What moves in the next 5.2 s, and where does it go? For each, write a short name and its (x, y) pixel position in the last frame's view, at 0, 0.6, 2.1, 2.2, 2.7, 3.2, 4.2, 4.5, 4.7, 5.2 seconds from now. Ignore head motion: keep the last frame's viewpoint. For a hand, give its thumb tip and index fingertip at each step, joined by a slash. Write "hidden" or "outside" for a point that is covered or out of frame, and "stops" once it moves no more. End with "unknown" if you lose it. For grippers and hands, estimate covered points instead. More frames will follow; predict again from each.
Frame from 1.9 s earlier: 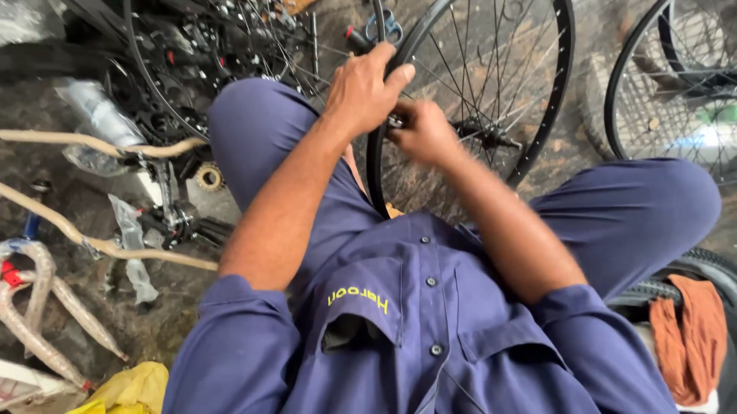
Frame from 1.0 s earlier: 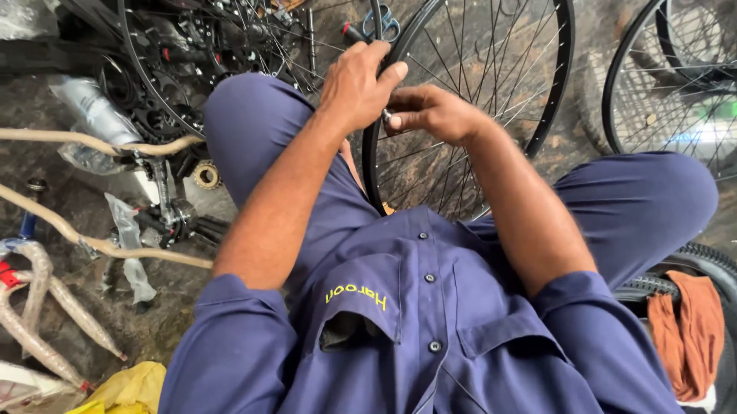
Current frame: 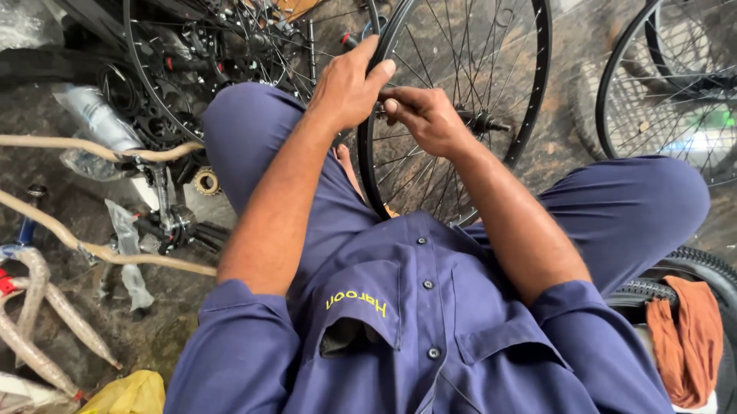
black spoked bicycle wheel: (463, 117) (464, 125) (465, 129) (464, 128) (478, 121) (463, 127) (468, 135) (466, 133) (468, 134) (468, 127)
small round metal spoke wrench: (386, 107) (384, 114) (385, 125) (386, 123) (413, 80) (433, 114) (396, 133) (384, 125) (387, 129) (405, 91)
left hand: (388, 64)/(381, 53) (394, 64)/(385, 52) (399, 70)/(380, 68) (398, 71)/(383, 65) (406, 102)/(399, 76) (396, 80)/(389, 62) (398, 81)/(386, 68) (399, 78)/(385, 63) (401, 79)/(389, 66) (394, 109)/(388, 43)
right hand: (384, 106)/(378, 92) (383, 129)/(399, 109) (384, 130)/(383, 112) (379, 145)/(375, 115) (412, 91)/(422, 76) (415, 115)/(418, 104) (395, 143)/(398, 132) (383, 129)/(378, 119) (378, 134)/(394, 122) (408, 89)/(406, 89)

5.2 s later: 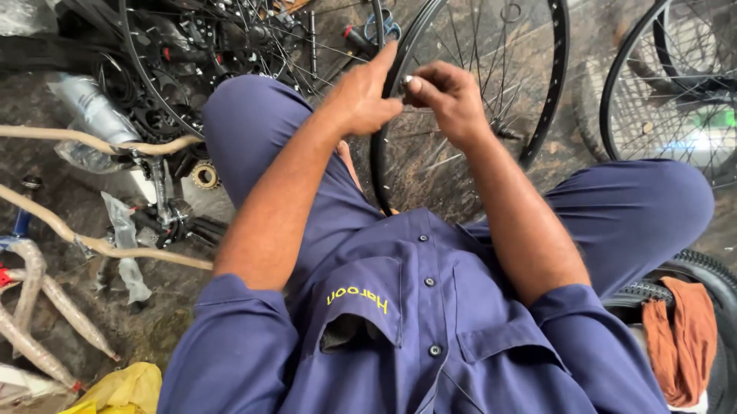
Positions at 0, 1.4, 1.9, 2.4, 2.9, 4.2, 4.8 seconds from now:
small round metal spoke wrench: (409, 83) (382, 131) (382, 136) (383, 136) (385, 136) (394, 116) (435, 70)
left hand: (397, 102)/(391, 34) (400, 66)/(387, 46) (403, 64)/(387, 34) (402, 66)/(385, 40) (404, 70)/(390, 58) (412, 79)/(404, 61) (394, 73)/(385, 39)
right hand: (412, 81)/(409, 81) (386, 145)/(374, 117) (382, 140)/(385, 119) (376, 132)/(375, 121) (388, 143)/(379, 124) (397, 119)/(392, 106) (434, 73)/(439, 64)

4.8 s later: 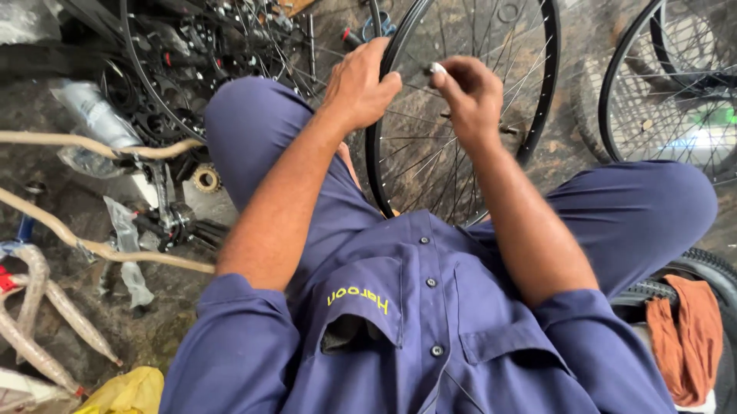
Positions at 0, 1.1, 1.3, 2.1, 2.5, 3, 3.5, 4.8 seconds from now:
black spoked bicycle wheel: (465, 120) (462, 120) (461, 124) (460, 121) (461, 119) (465, 122) (449, 117) (452, 118)
small round metal spoke wrench: (434, 70) (381, 133) (388, 135) (379, 131) (385, 135) (382, 132) (405, 107) (371, 137)
left hand: (394, 74)/(385, 41) (399, 48)/(388, 40) (402, 45)/(387, 44) (395, 50)/(383, 53) (396, 46)/(382, 45) (404, 44)/(390, 28) (386, 37)/(375, 21) (385, 38)/(374, 43)
right hand: (434, 73)/(438, 64) (388, 139)/(376, 118) (381, 152)/(384, 128) (376, 149)/(374, 120) (380, 156)/(378, 125) (378, 149)/(379, 119) (396, 123)/(405, 87) (368, 152)/(374, 133)

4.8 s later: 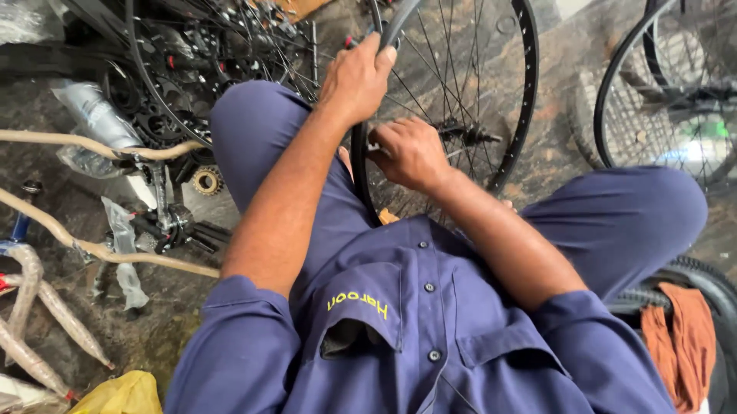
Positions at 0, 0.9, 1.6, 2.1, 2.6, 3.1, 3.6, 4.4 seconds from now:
black spoked bicycle wheel: (454, 129) (456, 130) (462, 133) (467, 135) (468, 124) (456, 125) stops
small round metal spoke wrench: (373, 145) (379, 151) (379, 149) (381, 153) (391, 116) (399, 153) (387, 156) (371, 159)
left hand: (390, 49)/(378, 53) (396, 49)/(381, 51) (401, 58)/(389, 57) (406, 61)/(397, 60) (397, 73)/(383, 33) (389, 43)/(383, 34) (396, 48)/(389, 27) (392, 46)/(382, 26)
right hand: (370, 160)/(377, 142) (377, 171)/(379, 143) (371, 166)/(373, 149) (385, 163)/(373, 147) (393, 110)/(393, 115) (373, 155)/(368, 146) (373, 173)/(378, 161) (371, 172)/(371, 149)

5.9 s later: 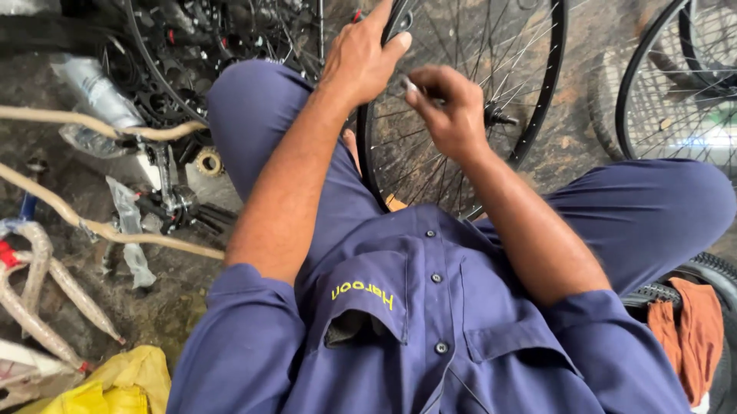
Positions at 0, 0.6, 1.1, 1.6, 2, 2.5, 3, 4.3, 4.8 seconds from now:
small round metal spoke wrench: (410, 86) (383, 130) (394, 142) (380, 145) (381, 145) (383, 142) (384, 144) (379, 149) (380, 149)
left hand: (406, 37)/outside (402, 25)/(392, 5) (403, 24)/(390, 21) (404, 28)/(391, 18) stops
right hand: (407, 94)/(415, 78) (388, 147)/(388, 143) (391, 156)/(394, 135) (387, 164)/(386, 147) (385, 164)/(383, 148) (381, 165)/(387, 141) (382, 156)/(375, 132) (383, 165)/(374, 144) (376, 148)/(372, 125)

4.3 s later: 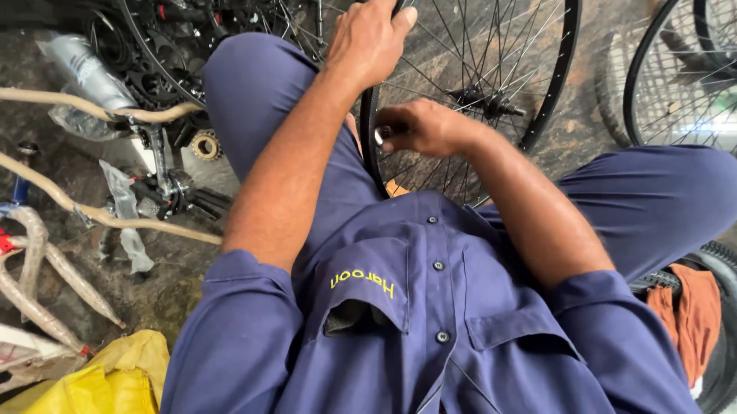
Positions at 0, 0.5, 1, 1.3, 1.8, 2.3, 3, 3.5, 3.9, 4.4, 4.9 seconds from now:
black spoked bicycle wheel: (477, 101) (474, 100) (478, 102) (479, 100) (478, 103) (480, 101) (473, 98) (475, 97) (478, 97) (481, 77) (563, 35)
small round metal spoke wrench: (382, 135) (383, 134) (384, 134) (384, 134) (383, 138) (383, 132) (418, 72) (385, 139) (385, 141) (396, 134) (652, 35)
left hand: (414, 9)/outside (411, 12)/outside (417, 9)/outside (414, 14)/(403, 10) (413, 18)/(397, 4) (419, 14)/outside (415, 6)/outside outside (420, 27)/outside (420, 21)/outside (615, 31)/outside
right hand: (387, 151)/(377, 129) (379, 133)/(375, 109) (381, 143)/(381, 135) (384, 150)/(374, 126) (381, 151)/(384, 131) (385, 149)/(378, 123) (419, 77)/(418, 59) (380, 153)/(376, 132) (384, 157)/(381, 139) (413, 135)/(399, 122) (662, 38)/(672, 25)

